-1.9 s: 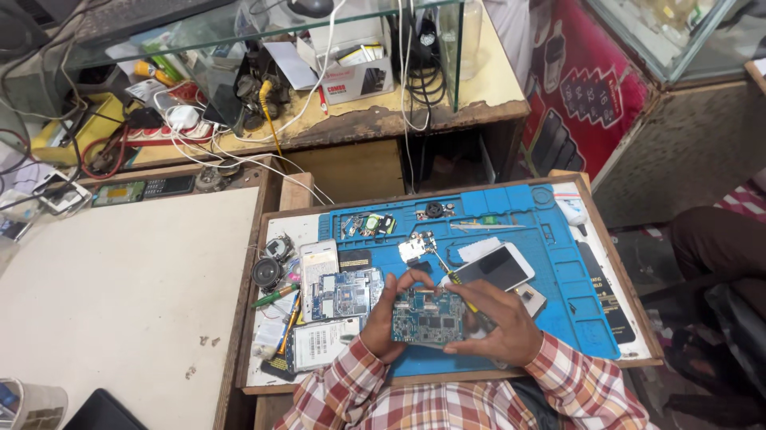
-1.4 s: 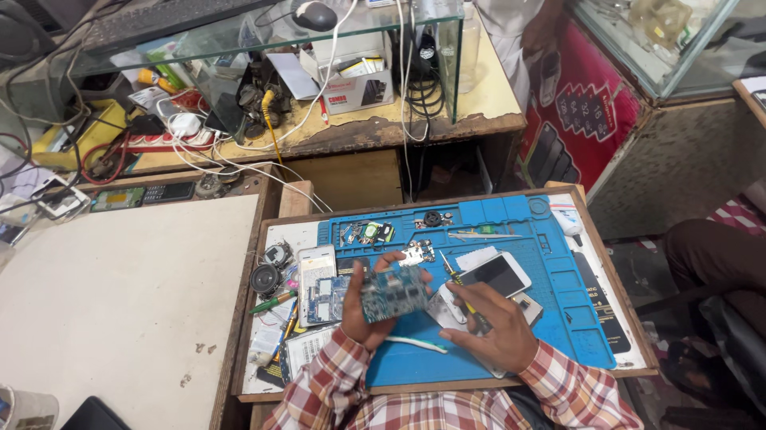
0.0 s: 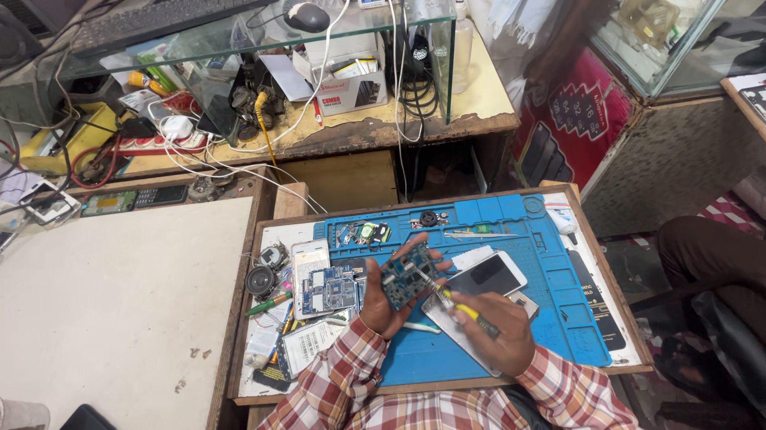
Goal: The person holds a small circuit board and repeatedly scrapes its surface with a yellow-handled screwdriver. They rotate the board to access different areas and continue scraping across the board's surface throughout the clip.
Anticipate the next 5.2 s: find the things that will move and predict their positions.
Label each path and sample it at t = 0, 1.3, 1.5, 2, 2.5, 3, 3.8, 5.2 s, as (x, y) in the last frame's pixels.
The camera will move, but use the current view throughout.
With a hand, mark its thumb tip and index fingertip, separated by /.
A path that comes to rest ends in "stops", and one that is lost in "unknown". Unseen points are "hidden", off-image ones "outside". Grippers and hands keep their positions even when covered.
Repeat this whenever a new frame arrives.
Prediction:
dark blue-green circuit board: (408, 276) (418, 283) (418, 283) (424, 280) (425, 281) (428, 284) (434, 285) (425, 283)
yellow and black screwdriver: (458, 306) (455, 331) (470, 318) (476, 322) (479, 330) (477, 324) (464, 336) (484, 314)
left hand: (364, 259)/(424, 235) (372, 258)/(439, 246) (368, 259)/(436, 243) (373, 259)/(441, 242) (370, 260)/(442, 242) (373, 262)/(442, 243) (385, 267)/(452, 249) (373, 256)/(446, 246)
right hand: (459, 320)/(452, 296) (458, 336)/(450, 316) (466, 328)/(461, 303) (474, 332)/(466, 307) (478, 336)/(468, 314) (476, 337)/(466, 310) (464, 349)/(454, 322) (481, 323)/(473, 300)

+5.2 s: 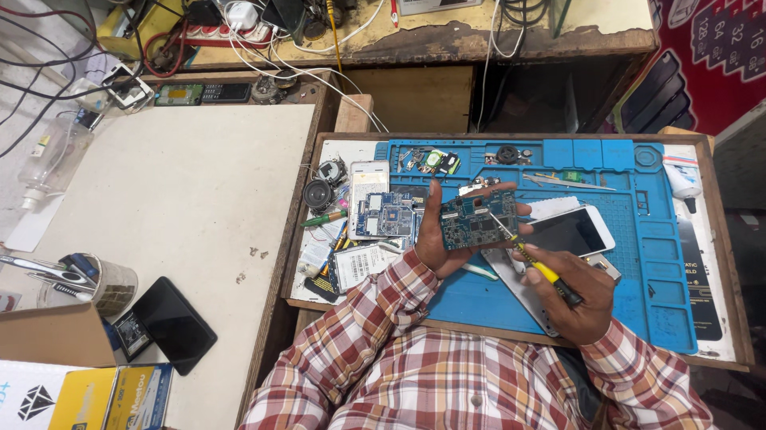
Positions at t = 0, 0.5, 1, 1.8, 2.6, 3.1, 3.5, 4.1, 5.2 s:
yellow and black screwdriver: (537, 264) (548, 253) (554, 251) (542, 249) (550, 251) (511, 268) (503, 264) (510, 262) (543, 247)
right hand: (532, 272)/(529, 247) (540, 262)/(538, 239) (546, 258)/(546, 234) (537, 257)/(538, 233) (543, 257)/(536, 235) (510, 278)/(506, 256) (500, 276)/(496, 251) (505, 270)/(500, 248) (535, 253)/(531, 233)

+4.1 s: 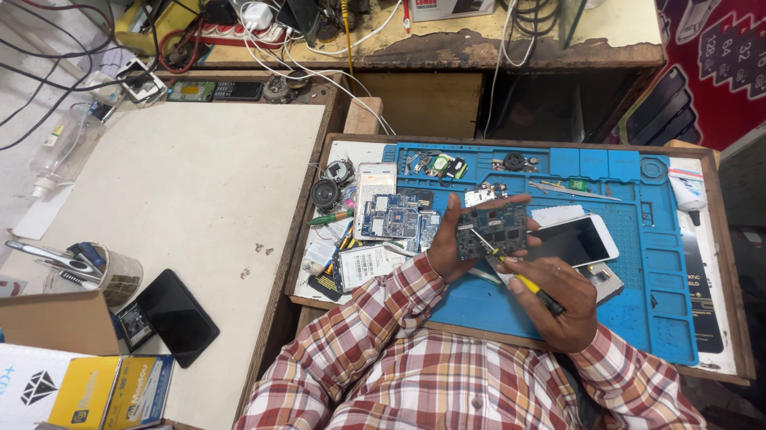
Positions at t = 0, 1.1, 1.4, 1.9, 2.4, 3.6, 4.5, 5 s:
yellow and black screwdriver: (521, 276) (554, 262) (540, 277) (519, 283) (519, 284) (546, 272) (552, 269) (562, 262)
left hand: (448, 197)/(525, 199) (434, 187)/(520, 193) (454, 205)/(523, 193) (458, 216)/(533, 207) (453, 207)/(533, 210) (434, 192)/(522, 200) (429, 189)/(516, 192) (436, 192)/(519, 202)
right hand: (515, 284)/(510, 262) (546, 268)/(542, 248) (533, 284)/(530, 261) (514, 293)/(509, 272) (513, 291)/(508, 272) (540, 275)/(535, 257) (544, 274)/(543, 253) (551, 267)/(549, 250)

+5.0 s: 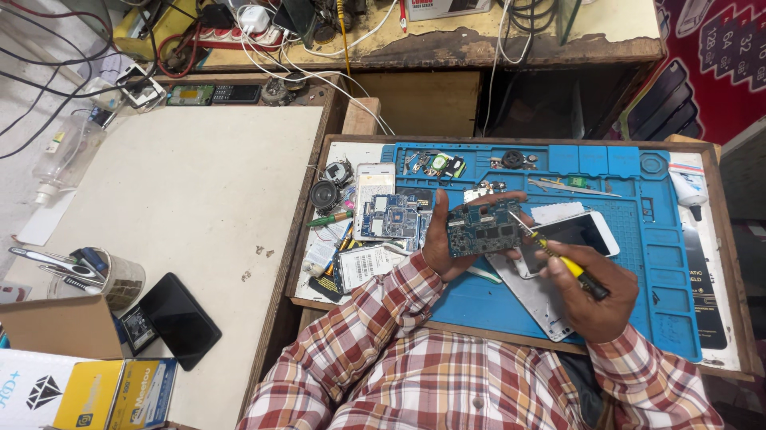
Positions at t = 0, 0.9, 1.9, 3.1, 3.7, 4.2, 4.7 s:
dark blue-green circuit board: (483, 228) (486, 233) (482, 227) (483, 227) (496, 252) (517, 249) (552, 230)
yellow and black screwdriver: (563, 258) (538, 272) (548, 270) (562, 257) (559, 247) (576, 251) (615, 235)
green and white toothbrush: (475, 271) (475, 271) (475, 271) (475, 271) (475, 271) (475, 271) (449, 263)
left hand: (435, 190)/(519, 198) (437, 201)/(521, 201) (429, 195)/(514, 192) (429, 196)/(515, 193) (452, 204)/(539, 206) (453, 191)/(520, 179) (436, 275)/(449, 250)
right hand: (552, 263)/(550, 246) (530, 279)/(524, 260) (540, 276)/(538, 254) (551, 263)/(551, 242) (519, 286)/(548, 231) (524, 285)/(562, 230) (551, 270)/(609, 216)

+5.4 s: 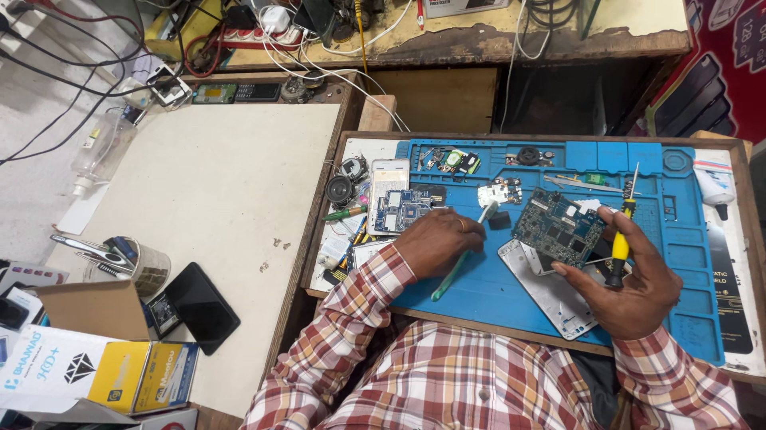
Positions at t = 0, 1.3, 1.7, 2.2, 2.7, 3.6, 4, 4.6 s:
dark blue-green circuit board: (559, 228) (529, 255) (523, 258) (498, 220) (504, 233) (510, 239) (513, 241) (505, 234)
yellow and black screwdriver: (624, 233) (588, 249) (581, 245) (585, 265) (570, 284) (544, 290) (546, 290) (571, 275)
green and white toothbrush: (464, 252) (491, 275) (493, 283) stops
left hand: (462, 256)/(476, 251) (486, 210)/(534, 239) (474, 212)/(537, 238) (449, 187)/(522, 182) (452, 196)/(532, 199) (462, 208)/(535, 204) (466, 211)/(536, 210) (454, 203)/(533, 199)
right hand: (560, 269)/(611, 216) (545, 293)/(573, 231) (542, 292)/(571, 226) (565, 270)/(575, 245) (556, 285)/(564, 269) (535, 294)/(535, 275) (537, 292)/(536, 275) (557, 278)/(558, 261)

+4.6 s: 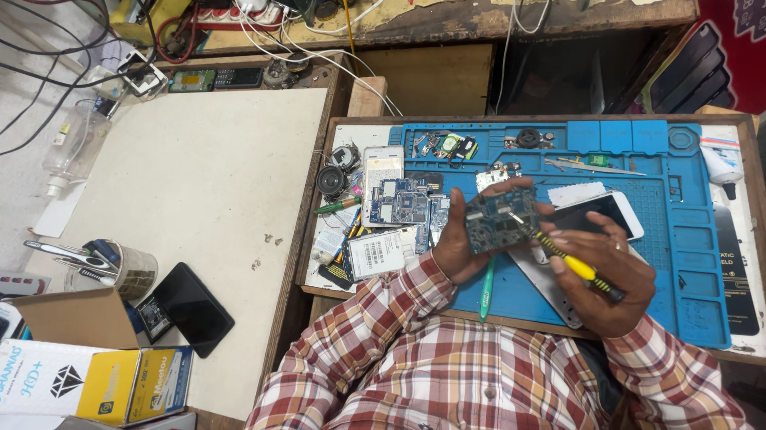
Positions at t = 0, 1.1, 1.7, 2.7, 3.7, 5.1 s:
yellow and black screwdriver: (570, 260) (565, 261) (579, 255) (552, 270) (582, 248) (566, 251)
left hand: (449, 188)/(529, 182) (449, 189)/(531, 183) (448, 188)/(530, 182) (461, 198)/(536, 191) (430, 179)/(516, 174) (441, 187)/(524, 183)
right hand: (555, 263)/(557, 246) (553, 264)/(556, 247) (563, 255)/(566, 238) (538, 274)/(539, 258) (568, 249)/(571, 232) (557, 255)/(557, 238)

